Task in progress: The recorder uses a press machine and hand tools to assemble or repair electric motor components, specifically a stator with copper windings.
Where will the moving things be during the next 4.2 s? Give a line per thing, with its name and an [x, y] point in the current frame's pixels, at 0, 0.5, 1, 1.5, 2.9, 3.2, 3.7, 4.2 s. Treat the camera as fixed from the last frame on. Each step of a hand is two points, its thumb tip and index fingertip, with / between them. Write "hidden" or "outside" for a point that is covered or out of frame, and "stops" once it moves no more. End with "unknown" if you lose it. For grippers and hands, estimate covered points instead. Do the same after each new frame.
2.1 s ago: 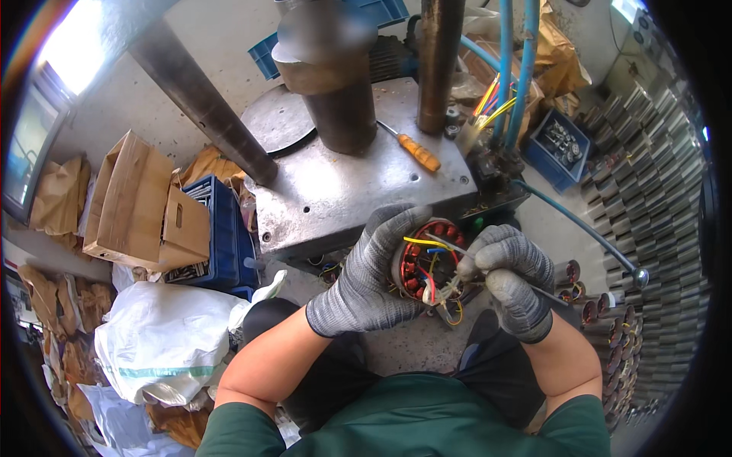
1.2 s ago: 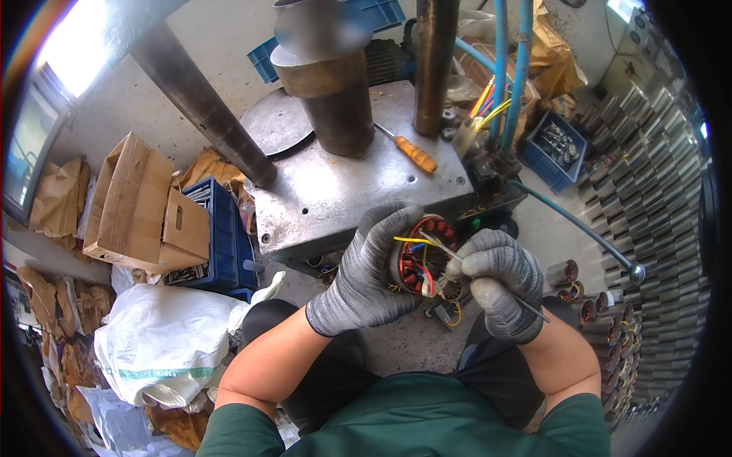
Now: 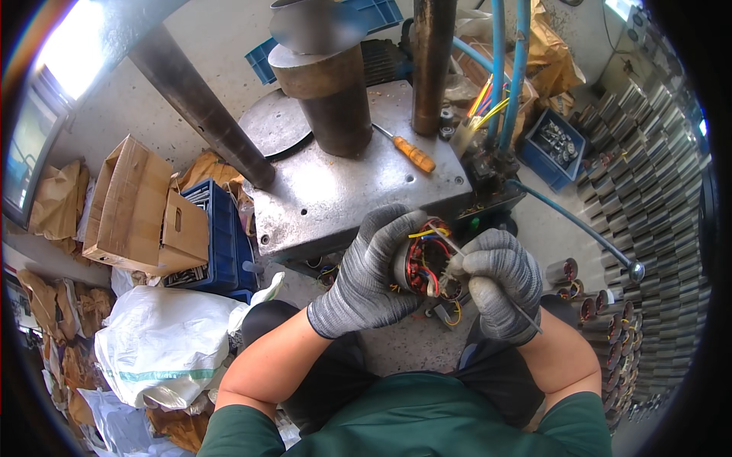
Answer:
stator with copper windings and colored wires: [426, 259] [430, 262] [429, 276] [436, 277] outside outside outside outside
thin metal rod: [485, 278] [494, 251] [481, 266] [484, 257] hidden hidden hidden hidden
left hand: [429, 292]/[420, 212] [426, 291]/[430, 218] [427, 301]/[438, 228] [438, 306]/[444, 230] outside [300, 1]/outside [306, 8]/outside [308, 10]/outside
right hand: [470, 283]/[465, 267] [475, 255]/[470, 235] [450, 260]/[456, 247] [450, 261]/[454, 252] [425, 224]/[422, 217] [408, 234]/[408, 225] [391, 206]/[391, 198] [383, 209]/[387, 195]

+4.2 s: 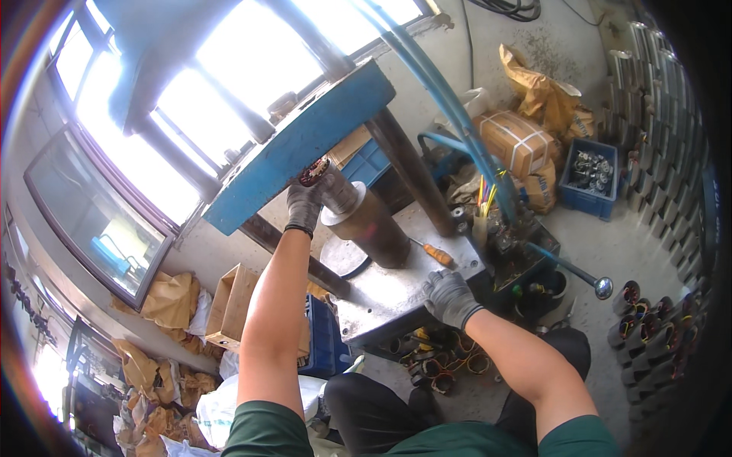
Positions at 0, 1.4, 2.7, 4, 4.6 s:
shiny steel motor housing tube: hidden hidden [284, 345] [274, 179] [282, 159]
blue press lever with ball knob: [566, 264] [566, 264] [543, 212] [529, 209] [529, 212]
left hand: [334, 177]/[312, 165] [402, 428]/[394, 424] [267, 358]/[282, 333] [263, 167]/[272, 168] [288, 146]/[275, 150]
right hand: [427, 299]/[430, 288] [505, 274]/[500, 260] [566, 151]/[573, 124] [550, 160]/[555, 136] [551, 162]/[557, 138]

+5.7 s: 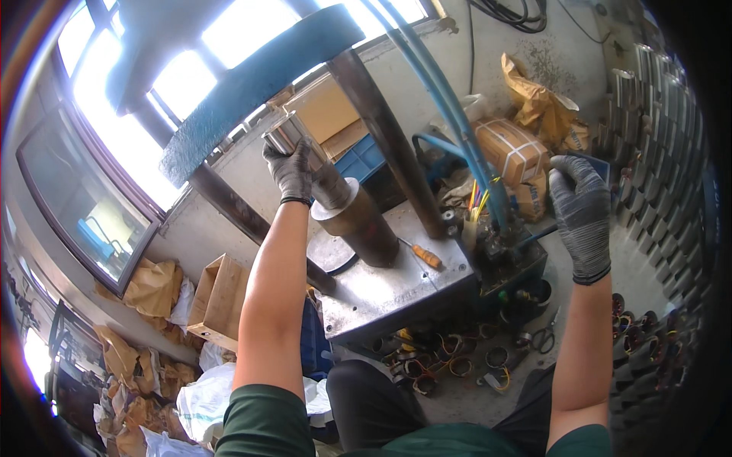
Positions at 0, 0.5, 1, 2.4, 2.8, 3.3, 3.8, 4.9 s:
shiny steel motor housing tube: [291, 139] [309, 146] [313, 140] [313, 136] [317, 140] [316, 142] [319, 141] [326, 152]
blue press lever with ball knob: [541, 233] [529, 261] [543, 290] [537, 291] [531, 293] [532, 225] [536, 295] [539, 292]
left hand: [307, 137]/[275, 137] [334, 165]/[316, 164] [341, 164]/[319, 164] [344, 163]/[319, 161] [344, 163]/[316, 159] [345, 164]/[315, 155] [352, 165]/[310, 155] [344, 163]/[319, 157]
right hand: [560, 169]/[559, 159] [561, 260]/[556, 240] [569, 353]/[578, 348] [578, 338]/[574, 334] [574, 340]/[567, 332] [546, 145]/[535, 102] [567, 357]/[568, 347] [569, 341]/[579, 340]

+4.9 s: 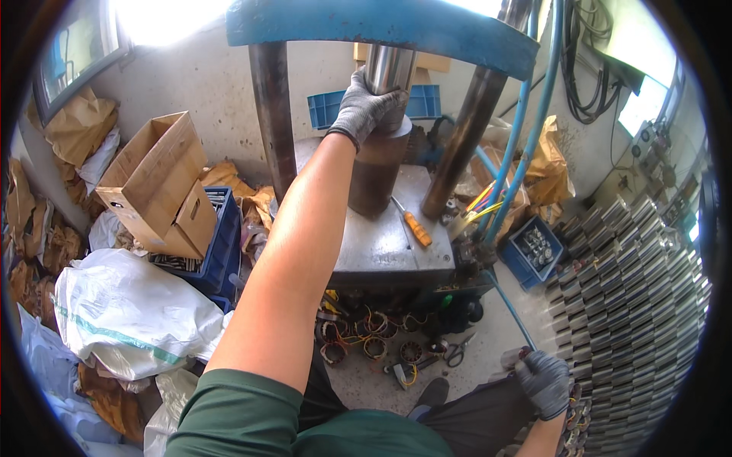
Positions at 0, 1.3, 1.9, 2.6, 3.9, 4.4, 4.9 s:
shiny steel motor housing tube: [390, 71] [387, 83] [387, 87] [384, 87] [359, 219] stops
dull metal spacer sleeve: [391, 118] [391, 118] [391, 118] [391, 118] [387, 251] [380, 243] [396, 270]
blue press lever with ball knob: [514, 313] [517, 311] [519, 309] [524, 281] [550, 312] stops
left hand: [406, 94]/[374, 70] [401, 104]/[373, 85] [403, 107]/[373, 88] [408, 98]/[370, 71] [378, 219]/[369, 219] [343, 200]/[330, 188] [339, 195]/[332, 188]
right hand: [519, 364]/[527, 366] [528, 364]/[524, 354] [535, 360]/[528, 350] [566, 280]/[565, 271] [377, 270]/[394, 228] [366, 260]/[380, 212] [405, 283]/[426, 239]

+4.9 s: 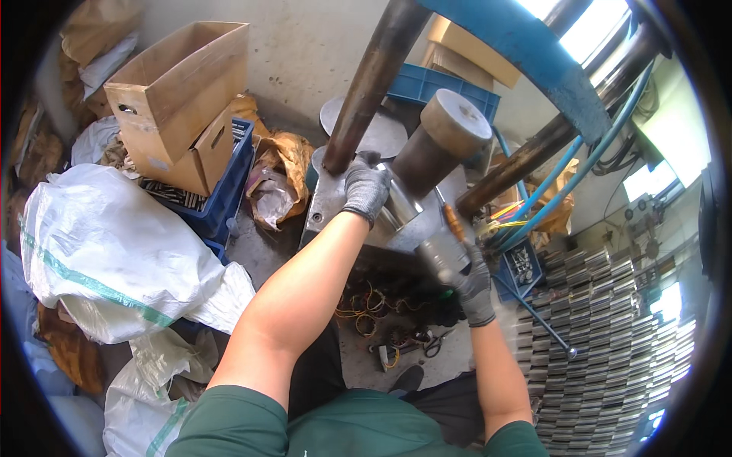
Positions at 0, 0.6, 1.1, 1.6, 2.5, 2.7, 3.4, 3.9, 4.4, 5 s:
stator with copper windings and colored wires: hidden hidden hidden [443, 328] [442, 377] [443, 379] [458, 360] hidden hidden hidden
shiny steel motor housing tube: [395, 200] [395, 200] [440, 244] [437, 336] [439, 379] [440, 381] [454, 361] hidden hidden hidden
dull metal spacer sleeve: [444, 260] [489, 106] [485, 106] [485, 106] [485, 106] [485, 106] [485, 106] [485, 106] hidden hidden
left hand: [387, 167]/[379, 157] [384, 168]/[377, 156] [449, 235]/[459, 218] [438, 331]/[462, 320] [369, 347]/[382, 331] [358, 342]/[371, 327] [339, 334]/[346, 318] [359, 338]/[363, 324] [331, 334]/[329, 330] [312, 320]/[311, 307]
right hand: [443, 274]/[464, 236] [464, 117]/[496, 108] [477, 241]/[460, 242] [454, 336]/[450, 331] [438, 386]/[436, 385] [438, 380]/[434, 381] [450, 360]/[450, 355] [455, 341]/[450, 340] [444, 336]/[441, 330] [437, 334]/[434, 333]

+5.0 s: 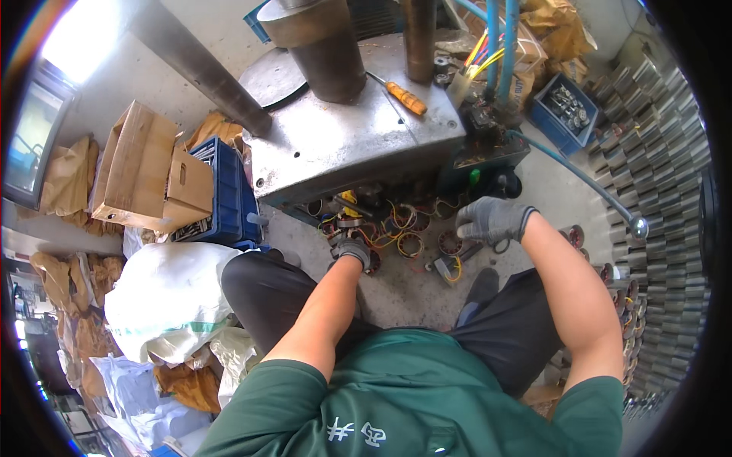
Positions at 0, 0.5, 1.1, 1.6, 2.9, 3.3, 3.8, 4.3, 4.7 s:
stator with copper windings and colored wires: [364, 260] [445, 237] [413, 129] [423, 144] [414, 142] [419, 144] [348, 118] [330, 119] [323, 123]
left hand: [361, 261]/[359, 248] [441, 250]/[431, 218] [407, 152]/[392, 98] [434, 179]/[396, 102] [426, 176]/[381, 98] [423, 170]/[380, 92] [324, 125]/[354, 107] [276, 124]/[346, 108] [272, 129]/[341, 110]
right hand: [464, 233]/[464, 231] [481, 217]/[478, 206] [450, 132]/[449, 102] [456, 143]/[452, 122] [448, 169]/[446, 120] [449, 168]/[448, 120] [434, 151]/[418, 126] [431, 156]/[416, 144] [429, 142]/[415, 133]

